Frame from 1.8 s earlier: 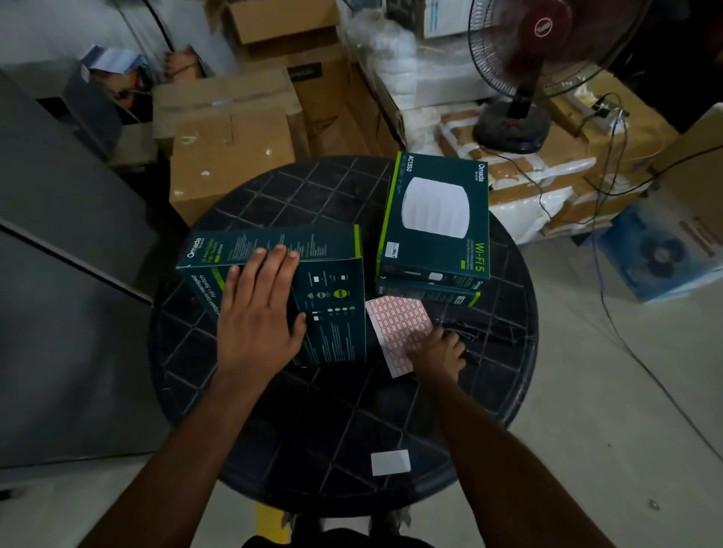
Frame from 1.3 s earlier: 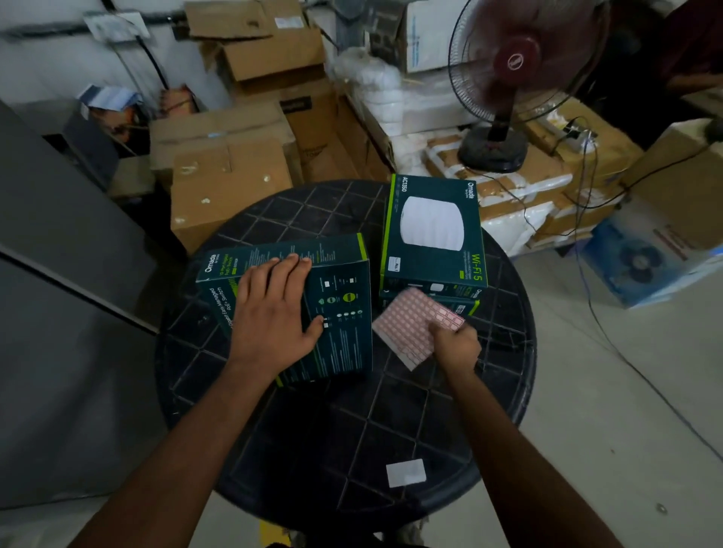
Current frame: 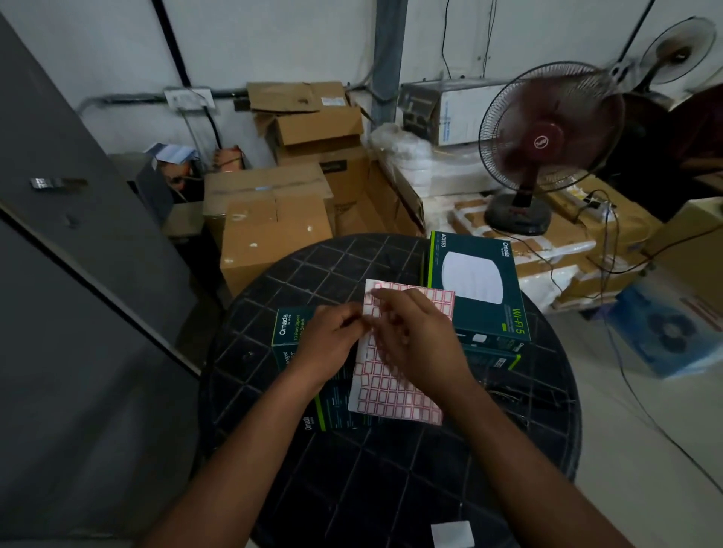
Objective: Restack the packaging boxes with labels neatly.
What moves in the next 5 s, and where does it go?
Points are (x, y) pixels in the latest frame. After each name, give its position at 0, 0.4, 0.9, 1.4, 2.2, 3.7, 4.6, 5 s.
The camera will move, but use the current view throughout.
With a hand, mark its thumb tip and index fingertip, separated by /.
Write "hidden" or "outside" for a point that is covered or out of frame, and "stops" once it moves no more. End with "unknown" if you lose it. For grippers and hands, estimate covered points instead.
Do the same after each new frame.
green Omada PoE switch box: (333, 379) (333, 379) (333, 379) (333, 379) (371, 347) (371, 344) (352, 354) (344, 359)
sheet of red and white labels: (395, 362) (381, 379) (376, 370) (381, 351) (480, 407) (466, 398) (436, 420) (436, 420)
left hand: (368, 314)/(381, 316) (371, 325)/(383, 312) (371, 319)/(382, 308) (365, 308)/(380, 298) (396, 358)/(391, 299) (387, 358)/(386, 303) (330, 333)/(334, 312) (323, 333)/(324, 329)
right hand: (379, 318)/(377, 292) (379, 306)/(374, 296) (382, 298)/(381, 299) (399, 304)/(398, 310) (466, 385)/(467, 385) (439, 401)/(444, 376) (422, 321)/(422, 329) (388, 337)/(382, 317)

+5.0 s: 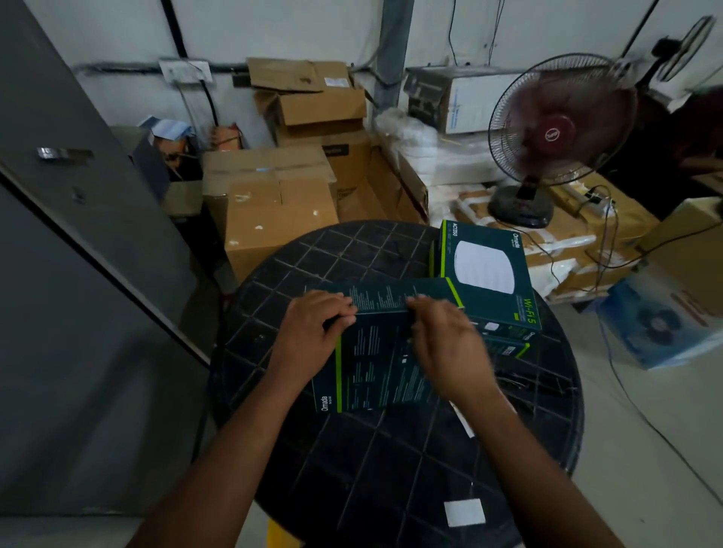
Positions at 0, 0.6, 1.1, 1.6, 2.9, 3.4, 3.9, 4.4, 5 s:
green Omada PoE switch box: (378, 342) (385, 343) (381, 342) (380, 344) (384, 342) (384, 343) (384, 345) (388, 346) (387, 356)
small red and white sticker: hidden hidden hidden hidden (382, 305) (384, 306) (387, 313) (391, 320) (387, 344)
left hand: (354, 317)/(354, 313) (378, 317)/(380, 311) (380, 310)/(380, 302) (387, 317)/(381, 302) (383, 317)/(377, 303) (381, 317)/(377, 302) (380, 321)/(377, 307) (335, 330)/(332, 311) (306, 333)/(326, 343)
right hand: (420, 322)/(414, 303) (415, 316)/(417, 319) (395, 301)/(398, 298) (393, 303)/(398, 298) (390, 305)/(390, 300) (398, 307)/(392, 297) (391, 311)/(389, 310) (451, 321)/(454, 311) (473, 308)/(440, 320)

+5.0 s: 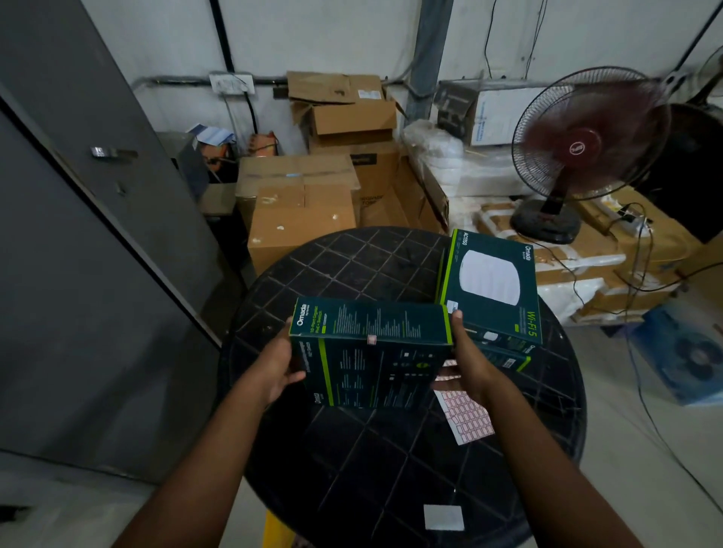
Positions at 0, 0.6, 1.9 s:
green Omada PoE switch box: (372, 350) (347, 292) (504, 265)
left hand: (298, 322)/(316, 333) (286, 317)/(281, 277) (470, 277)/(467, 258)
right hand: (456, 311)/(427, 321) (407, 331)/(411, 278) (532, 295)/(535, 276)

